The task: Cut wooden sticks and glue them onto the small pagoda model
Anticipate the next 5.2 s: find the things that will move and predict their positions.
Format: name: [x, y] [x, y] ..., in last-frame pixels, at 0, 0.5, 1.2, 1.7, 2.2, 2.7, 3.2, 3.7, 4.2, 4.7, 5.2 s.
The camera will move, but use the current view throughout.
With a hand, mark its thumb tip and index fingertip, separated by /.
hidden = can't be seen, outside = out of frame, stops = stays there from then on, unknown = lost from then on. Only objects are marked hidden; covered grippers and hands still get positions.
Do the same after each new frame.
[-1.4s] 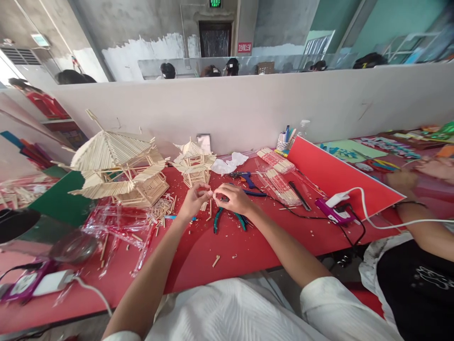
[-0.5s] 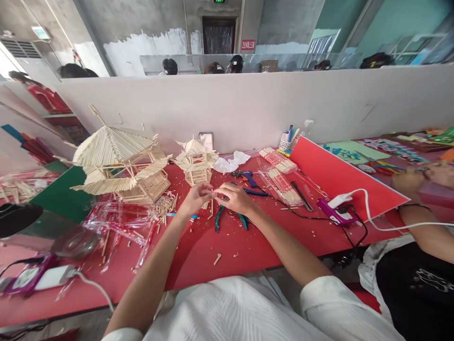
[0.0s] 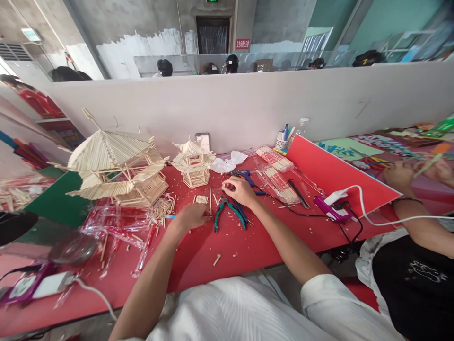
long wooden stick: [211, 201] [211, 201] [211, 201] [210, 200] [213, 200] [210, 200] [206, 190] [207, 188] [210, 186] [215, 183] [214, 183]
short wooden stick piece: [223, 187] [223, 188] hidden hidden hidden hidden hidden hidden hidden [211, 190] [210, 192]
left hand: [208, 218]/[206, 220] [204, 213]/[202, 216] [210, 208]/[209, 209] [212, 208]/[211, 211] [212, 207]/[210, 208] [211, 206]/[210, 208] [204, 200]/[203, 204] [205, 198]/[203, 202] [208, 195]/[205, 199] [210, 193]/[208, 196] [212, 197]/[209, 201]
right hand: [223, 188]/[223, 187] [222, 190]/[222, 190] [218, 186]/[218, 185] [218, 187]/[218, 185] [221, 183]/[219, 186] [224, 182]/[221, 183] [219, 185]/[218, 185] [218, 186]/[217, 186] [214, 188]/[211, 186] [210, 190]/[209, 189] [209, 192]/[207, 190]

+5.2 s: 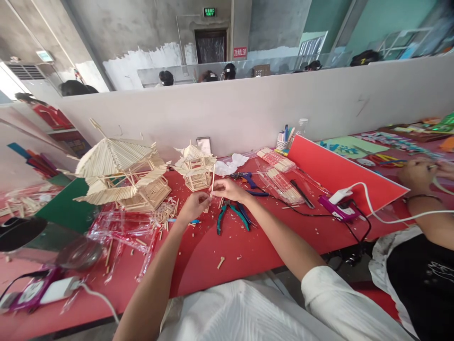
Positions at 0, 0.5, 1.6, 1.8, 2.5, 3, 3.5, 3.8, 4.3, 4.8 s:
blue-handled cutters: [241, 198] [241, 198] [241, 198] [241, 198] [241, 198] [239, 194] [237, 195] [237, 188] [223, 197] [221, 199]
left hand: [214, 199]/[211, 204] [213, 196]/[209, 195] [213, 199]/[208, 188] [211, 199]/[209, 188] [210, 198]/[208, 192] [213, 198]/[206, 193] [213, 197]/[205, 194] stops
right hand: [210, 195]/[209, 193] [211, 193]/[212, 190] [208, 197]/[209, 193] [208, 197]/[209, 193] [207, 197]/[207, 191] [235, 203]/[241, 192] [235, 203]/[243, 191] [238, 192]/[241, 188] [226, 200]/[222, 198] [223, 203]/[223, 203]

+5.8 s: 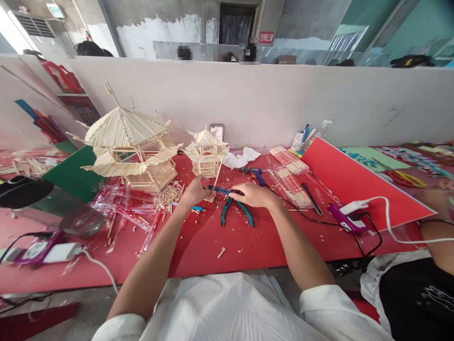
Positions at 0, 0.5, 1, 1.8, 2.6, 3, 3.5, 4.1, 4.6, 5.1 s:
blue-handled cutters: [227, 191] [226, 192] [228, 192] [227, 190] [224, 189] [241, 186] [252, 188] [261, 190] stops
long wooden stick: [217, 176] [217, 177] [217, 175] [217, 171] [219, 192] [219, 203] stops
right hand: [230, 195]/[233, 199] [229, 196]/[235, 197] [233, 196]/[236, 197] [230, 193]/[238, 194] [225, 192]/[234, 192] [242, 189]/[249, 190] [247, 191]/[255, 186] [218, 188]/[217, 184] [226, 191]/[217, 192] [221, 197]/[213, 201]

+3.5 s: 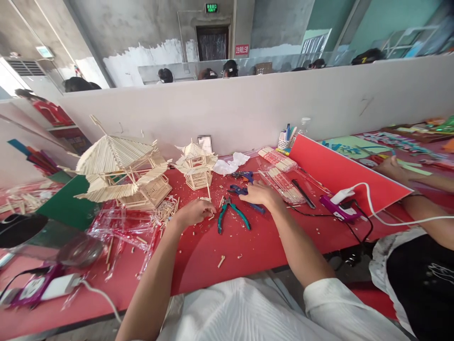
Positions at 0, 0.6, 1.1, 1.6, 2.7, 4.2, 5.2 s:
left hand: [207, 214]/[216, 217] [208, 218]/[216, 222] [206, 216]/[214, 219] [205, 207]/[209, 208] [214, 194]/[214, 195] [213, 197]/[217, 188] [215, 198]/[217, 188]
right hand: [241, 196]/[249, 189] [211, 198]/[210, 194] [220, 199]/[211, 202] [216, 206]/[209, 211] [210, 201]/[209, 193] [214, 194]/[213, 187] [214, 196]/[214, 188]

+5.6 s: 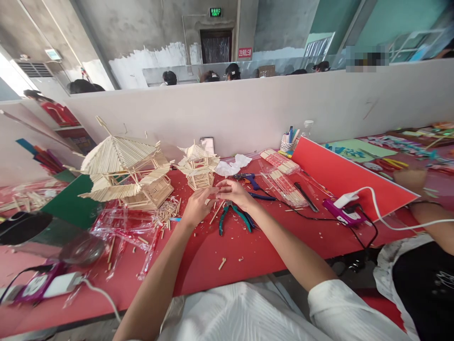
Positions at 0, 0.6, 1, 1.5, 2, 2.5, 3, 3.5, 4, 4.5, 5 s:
long wooden stick: [216, 213] [216, 213] [216, 213] [219, 210] [212, 193] [207, 189] [208, 188] [210, 186] [216, 187] [225, 180] [226, 180]
left hand: [216, 199]/[219, 190] [211, 199]/[217, 193] [213, 211]/[213, 212] [213, 216]/[213, 219] [208, 200]/[210, 198] [206, 201]/[209, 199] [206, 202]/[209, 200] [211, 198]/[212, 200] [214, 199]/[211, 194] [226, 259]/[233, 261] [175, 233]/[185, 233]
right hand: [216, 196]/[217, 188] [227, 184]/[229, 182] [229, 186]/[228, 186] [227, 187]/[226, 187] [223, 193]/[221, 189] [211, 223]/[210, 224] [211, 224]/[211, 226] [213, 204]/[212, 203] [212, 198]/[213, 197] [219, 189]/[220, 189] [219, 189]/[220, 189]

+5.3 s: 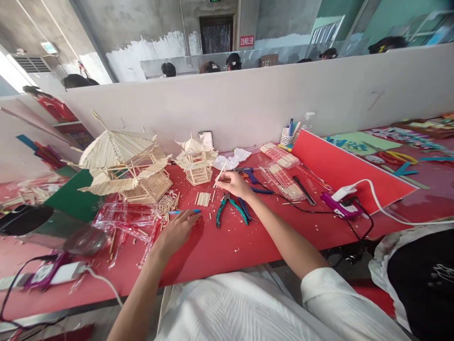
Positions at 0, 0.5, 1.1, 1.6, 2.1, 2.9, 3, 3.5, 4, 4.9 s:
blue-handled cutters: [245, 195] [245, 195] [245, 195] [245, 195] [245, 195] [245, 195] [245, 195] [245, 195] [245, 195] [239, 184]
long wooden stick: [220, 174] [219, 175] [218, 175] [218, 179] [214, 178] [212, 181] [212, 181] [213, 181] [211, 180] [207, 179]
left hand: [187, 225]/[201, 215] [168, 227]/[180, 222] [176, 213]/[176, 199] [203, 195]/[205, 188] [215, 191]/[210, 187] [214, 193]/[209, 186] [214, 193]/[208, 187] [214, 195]/[209, 188] [216, 196]/[207, 189] [212, 195]/[203, 188]
right hand: [216, 183]/[217, 184] [215, 184]/[216, 184] [215, 185]/[215, 186] [213, 189]/[214, 188] [211, 189]/[212, 186] [209, 190]/[210, 186] [209, 191]/[209, 186] [209, 191]/[210, 188] [211, 188]/[211, 185] [242, 191]/[242, 183]

